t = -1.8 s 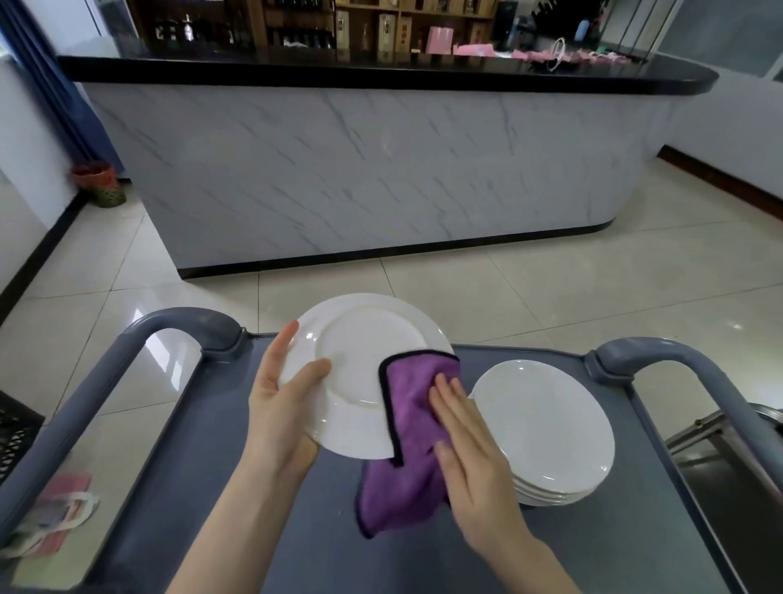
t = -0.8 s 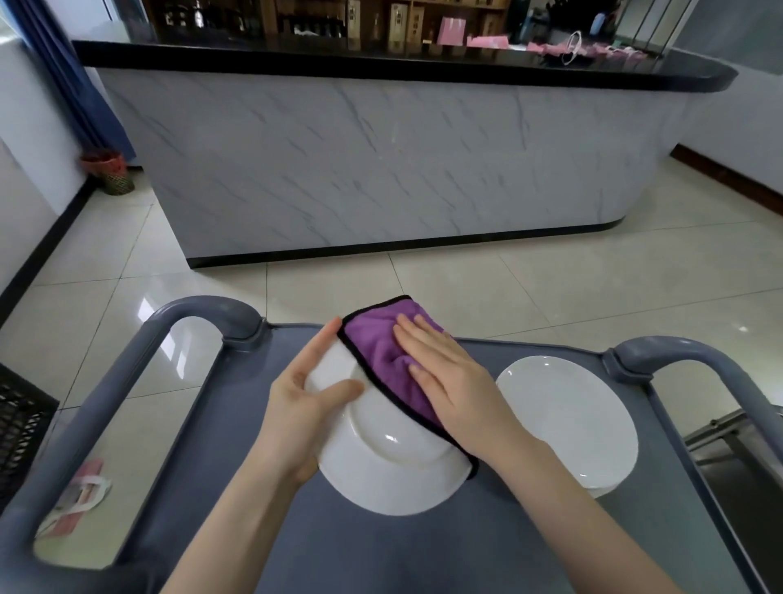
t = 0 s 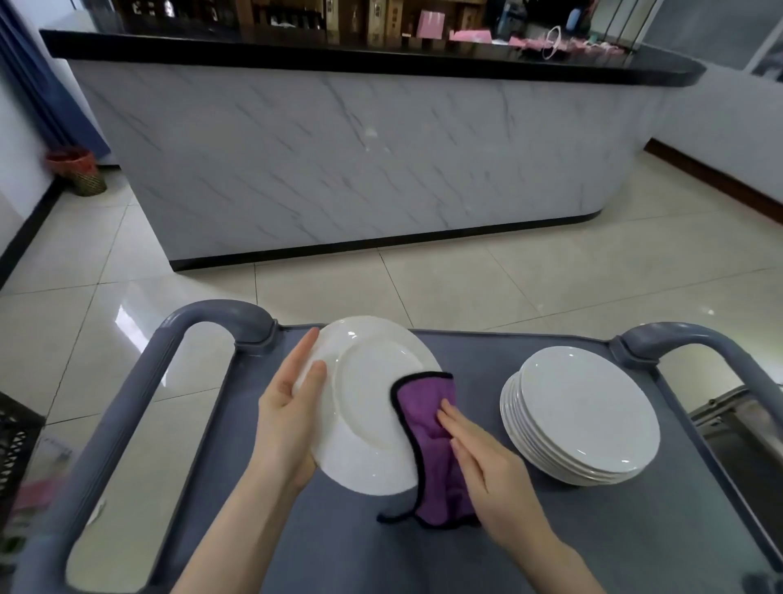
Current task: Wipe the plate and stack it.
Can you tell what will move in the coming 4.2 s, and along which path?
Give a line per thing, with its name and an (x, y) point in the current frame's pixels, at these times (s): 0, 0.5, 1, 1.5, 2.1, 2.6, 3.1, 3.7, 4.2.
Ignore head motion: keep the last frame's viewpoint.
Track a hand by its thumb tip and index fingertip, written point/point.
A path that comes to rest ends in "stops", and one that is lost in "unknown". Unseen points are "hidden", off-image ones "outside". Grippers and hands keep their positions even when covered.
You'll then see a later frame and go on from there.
white plate: (374, 405) (393, 381) (504, 367) (599, 401) (586, 408) (583, 412) (587, 412) (590, 413) (593, 405)
purple cloth with black trim: (434, 451) (436, 470) stops
stack of white plates: (587, 413) (587, 413) (587, 413) (587, 413) (587, 413) (593, 415) (599, 414) (601, 414) (606, 408)
left hand: (320, 361)/(318, 332) (340, 345)/(345, 331) (437, 339)/(436, 320) (530, 365)/(536, 347) (531, 378)/(536, 364) (525, 385)/(531, 375) (559, 384)/(539, 362) (554, 388)/(540, 360) (558, 388)/(547, 352)
right hand: (454, 446)/(436, 411) (454, 407)/(435, 387) (570, 390)/(569, 373) (664, 405)/(669, 380) (647, 414)/(641, 397) (647, 416)/(644, 395) (634, 407)/(634, 396) (630, 409)/(638, 394) (631, 406)/(640, 387)

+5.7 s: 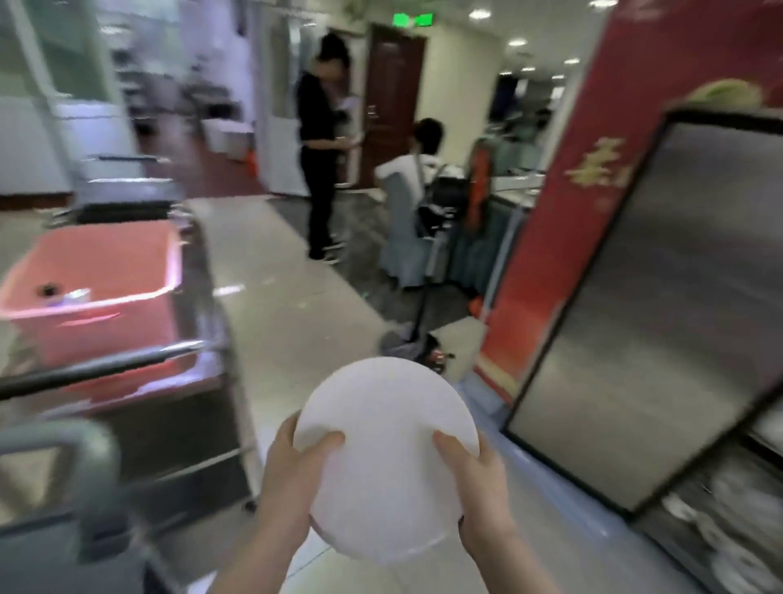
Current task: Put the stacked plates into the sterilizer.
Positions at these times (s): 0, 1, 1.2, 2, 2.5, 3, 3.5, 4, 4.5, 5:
white plate: (385, 457) outside outside outside outside outside outside outside outside outside
stack of white plates: (385, 464) outside outside outside outside outside outside outside outside outside
left hand: (347, 436)/(325, 406) outside outside outside outside outside outside outside outside outside
right hand: (431, 441)/(435, 427) outside outside outside outside outside outside outside outside outside

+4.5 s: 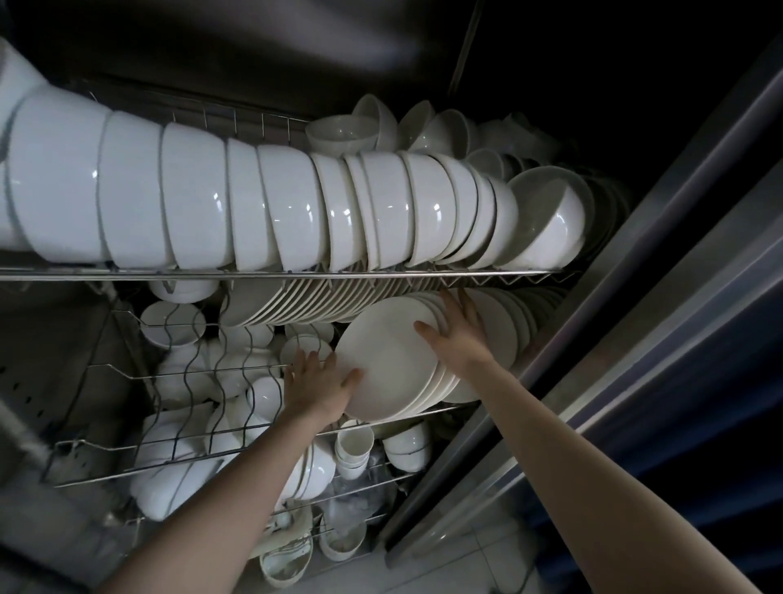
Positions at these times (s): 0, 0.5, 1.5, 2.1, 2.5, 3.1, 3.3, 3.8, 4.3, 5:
white plate: (387, 358) (382, 331) stops
stack of white plates: (398, 360) (406, 335) stops
left hand: (358, 367)/(332, 355) (380, 443)/(364, 427) unknown
right hand: (417, 322)/(439, 288) (495, 462)/(488, 435) unknown

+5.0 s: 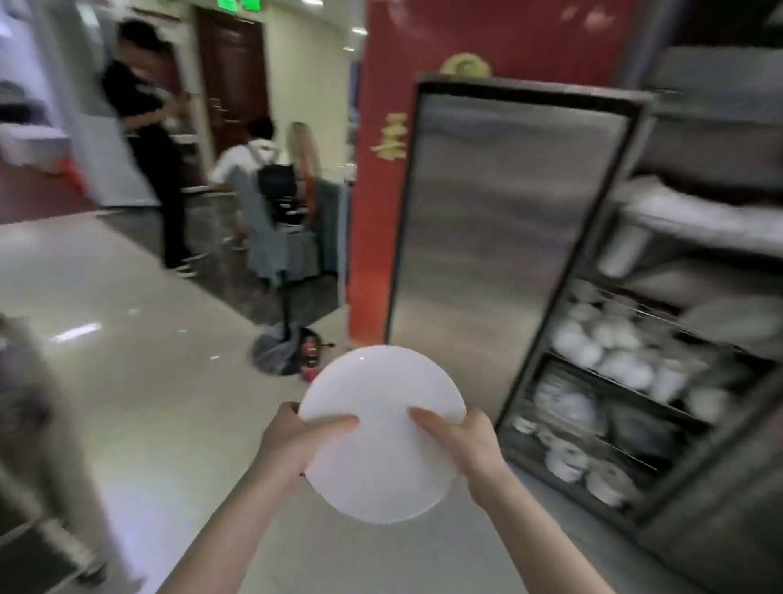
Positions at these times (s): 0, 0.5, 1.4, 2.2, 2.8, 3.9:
stack of white plates: (382, 434) (691, 424) (719, 311) (740, 322) (731, 327) (706, 320)
left hand: (359, 424)/(327, 413) (680, 402)/(649, 393) (712, 303)/(686, 297) (734, 299)/(704, 320) (719, 313)/(680, 314) (683, 320)/(660, 317)
right hand: (411, 415)/(427, 416) (737, 414)/(757, 431) (758, 296)/(769, 305) (770, 295)/outside (759, 300)/outside (742, 305)/(777, 306)

